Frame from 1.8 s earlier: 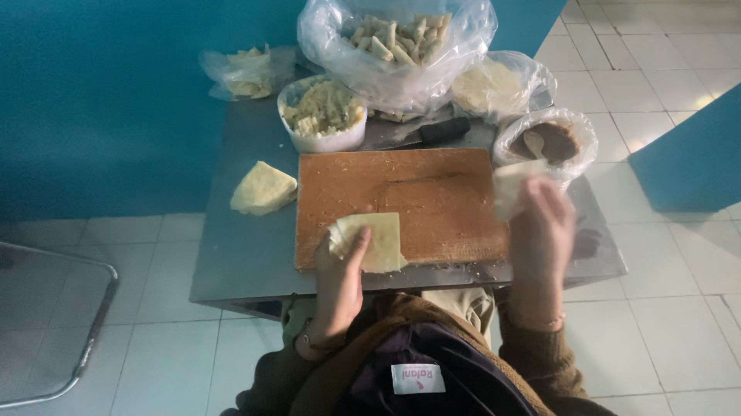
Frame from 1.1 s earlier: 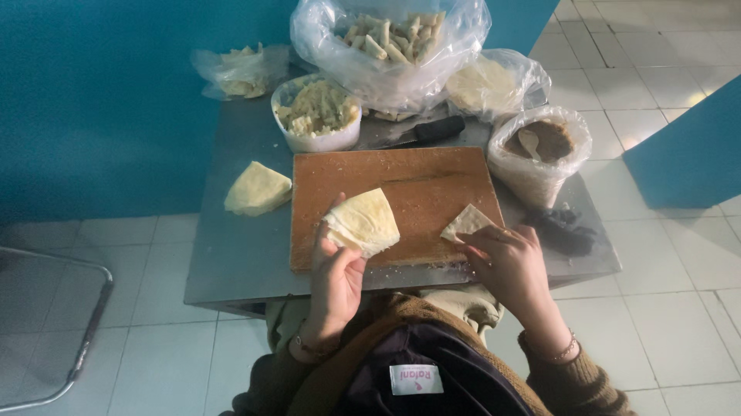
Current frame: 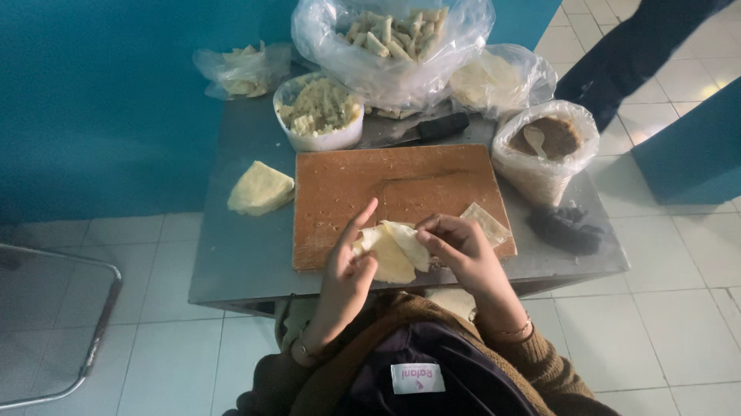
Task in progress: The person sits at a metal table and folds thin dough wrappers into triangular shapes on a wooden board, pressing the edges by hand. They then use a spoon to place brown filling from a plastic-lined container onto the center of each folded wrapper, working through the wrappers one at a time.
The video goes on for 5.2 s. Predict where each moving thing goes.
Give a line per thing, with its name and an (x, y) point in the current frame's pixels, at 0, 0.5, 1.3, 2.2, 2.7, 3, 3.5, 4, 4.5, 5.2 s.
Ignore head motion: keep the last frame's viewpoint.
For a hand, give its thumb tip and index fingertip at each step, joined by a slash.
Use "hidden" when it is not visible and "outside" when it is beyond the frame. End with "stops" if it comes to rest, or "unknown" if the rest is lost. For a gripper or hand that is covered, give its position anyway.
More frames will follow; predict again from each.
small stack of dough wrappers: (386, 253) (390, 237) (392, 242) (391, 242) (384, 249) (379, 251) (379, 246) (385, 251) (371, 248) (357, 239)
triangular dough wrapper: hidden hidden hidden hidden (403, 247) (405, 230) (401, 231) (419, 232) (452, 220) (450, 177)
left hand: (371, 264)/(370, 202) (385, 251)/(381, 206) (385, 250)/(384, 214) (387, 260)/(380, 208) (374, 263)/(372, 206) (366, 258)/(363, 209) (388, 247)/(372, 214) (383, 246)/(373, 221) (365, 240)/(358, 219) (353, 230)/(342, 203)
right hand: (423, 236)/(417, 240) (400, 269)/(396, 253) (404, 262)/(402, 256) (403, 260)/(401, 246) (426, 239)/(420, 235) (438, 220)/(431, 223) (402, 244)/(426, 217) (431, 226)/(461, 203) (463, 209)/(493, 192) (449, 183)/(446, 153)

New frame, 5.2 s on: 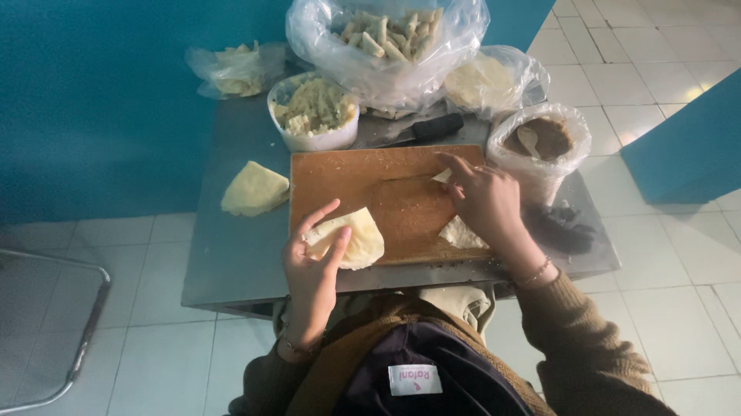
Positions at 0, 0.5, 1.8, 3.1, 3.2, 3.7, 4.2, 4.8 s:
small stack of dough wrappers: (352, 239) (379, 235) (364, 246) (324, 232) (323, 230) (365, 232) (367, 242) (364, 250)
triangular dough wrapper: (445, 177) (460, 180) stops
triangular dough wrapper: hidden hidden hidden hidden hidden hidden (390, 232) (387, 248)
left hand: (348, 230)/(337, 204) (373, 257)/(367, 205) (341, 258)/(324, 202) (302, 245)/(274, 190) (302, 245)/(274, 192) (365, 256)/(351, 202) (373, 254)/(369, 209) (383, 247)/(378, 229)
right hand: (443, 183)/(441, 154) (396, 264)/(397, 238) (411, 233)/(405, 236) (371, 243)/(372, 232) (403, 227)/(398, 219) (378, 258)/(381, 235) (401, 239)/(394, 241) (401, 255)/(390, 236)

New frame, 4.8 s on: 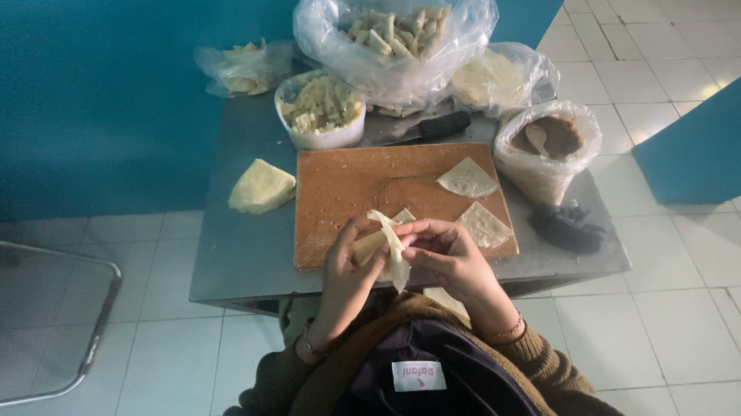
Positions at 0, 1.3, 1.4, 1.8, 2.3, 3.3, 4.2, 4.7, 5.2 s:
small stack of dough wrappers: (369, 248) (382, 262) (371, 237) (349, 217) (366, 227) (382, 233) (392, 222) (389, 220) (392, 231)
triangular dough wrapper: (393, 246) (426, 177) (437, 133) (398, 180) (404, 184) stops
left hand: (389, 245)/(384, 227) (384, 236)/(374, 207) (366, 232)/(350, 200) (342, 232)/(327, 196) (361, 257)/(349, 205) (385, 255)/(390, 221) (387, 264)/(381, 203) (386, 254)/(379, 203) (397, 271)/(376, 202)
right hand: (407, 253)/(395, 234) (447, 167)/(439, 166) (454, 132)/(447, 124) (401, 201)/(400, 195) (380, 259)/(375, 242) (396, 248)/(392, 242) stops

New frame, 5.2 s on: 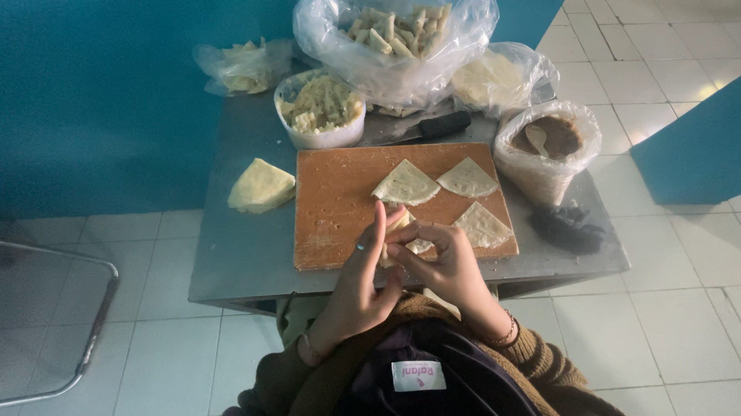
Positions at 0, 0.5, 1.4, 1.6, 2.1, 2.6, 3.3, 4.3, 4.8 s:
small stack of dough wrappers: (391, 231) (381, 237) (286, 218) (270, 215) (269, 214) (312, 213) (329, 223) (338, 214) (339, 220)
triangular dough wrapper: hidden hidden (440, 198) (413, 201) (322, 226) (338, 237) stops
left hand: (397, 271)/(376, 202) (363, 237)/(354, 192) (246, 219)/(228, 178) (227, 221)/(206, 179) (233, 219)/(213, 179) (305, 223)/(283, 175) (317, 222)/(316, 186) (332, 223)/(334, 193) (319, 219)/(326, 182)
right hand: (392, 251)/(388, 244) (396, 245)/(391, 237) (465, 185)/(449, 178) (416, 191)/(416, 181) (316, 249)/(320, 236) (325, 238)/(318, 225) (347, 212)/(341, 210) (342, 229)/(338, 216) (347, 222)/(342, 217)

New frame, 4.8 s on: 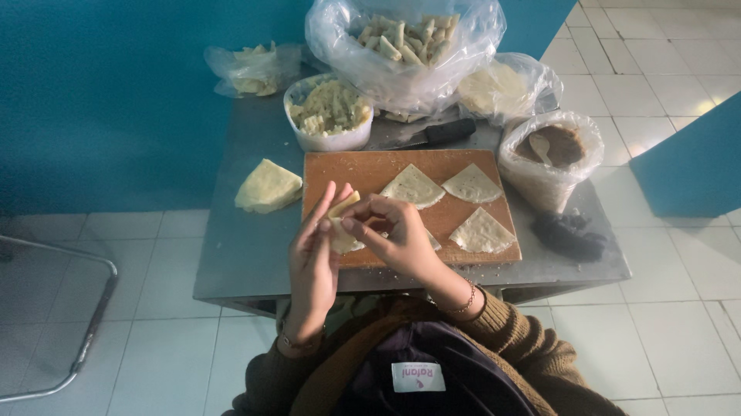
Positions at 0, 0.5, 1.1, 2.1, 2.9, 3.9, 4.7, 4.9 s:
small stack of dough wrappers: (344, 222) (332, 229) (317, 239) (276, 183) (267, 184) stops
triangular dough wrapper: hidden (364, 212) (364, 231) hidden (342, 177) stops
left hand: (324, 221)/(332, 185) (302, 218)/(303, 179) (290, 217)/(290, 178) (272, 176)/(279, 163) (326, 196)/(331, 171) (346, 201)/(350, 185) stops
right hand: (350, 225)/(346, 219) (398, 181)/(388, 182) (379, 222)/(392, 181) (334, 160)/(324, 124) (337, 102)/(329, 87) (302, 92)/(311, 76) (361, 158)/(362, 128) (373, 189)/(360, 165)

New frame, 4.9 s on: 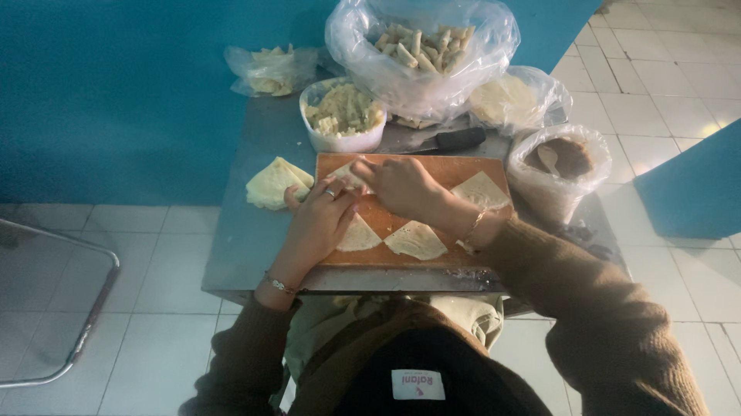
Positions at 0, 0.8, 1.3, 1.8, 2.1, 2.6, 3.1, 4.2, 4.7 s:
left hand: (356, 208)/(361, 190) (355, 209)/(359, 192) (357, 208)/(362, 188) (417, 223)/(418, 200) (413, 222)/(416, 203) (414, 218)/(415, 203) (414, 218)/(416, 202) (461, 218)/(462, 217) (467, 213)/(477, 199)
right hand: (379, 193)/(368, 169) (379, 191)/(356, 175) (425, 162)/(411, 140) (441, 190)/(435, 160) (445, 205)/(424, 178) (448, 199)/(418, 173) (482, 188)/(464, 159) (504, 211)/(484, 173) (511, 202)/(495, 171)

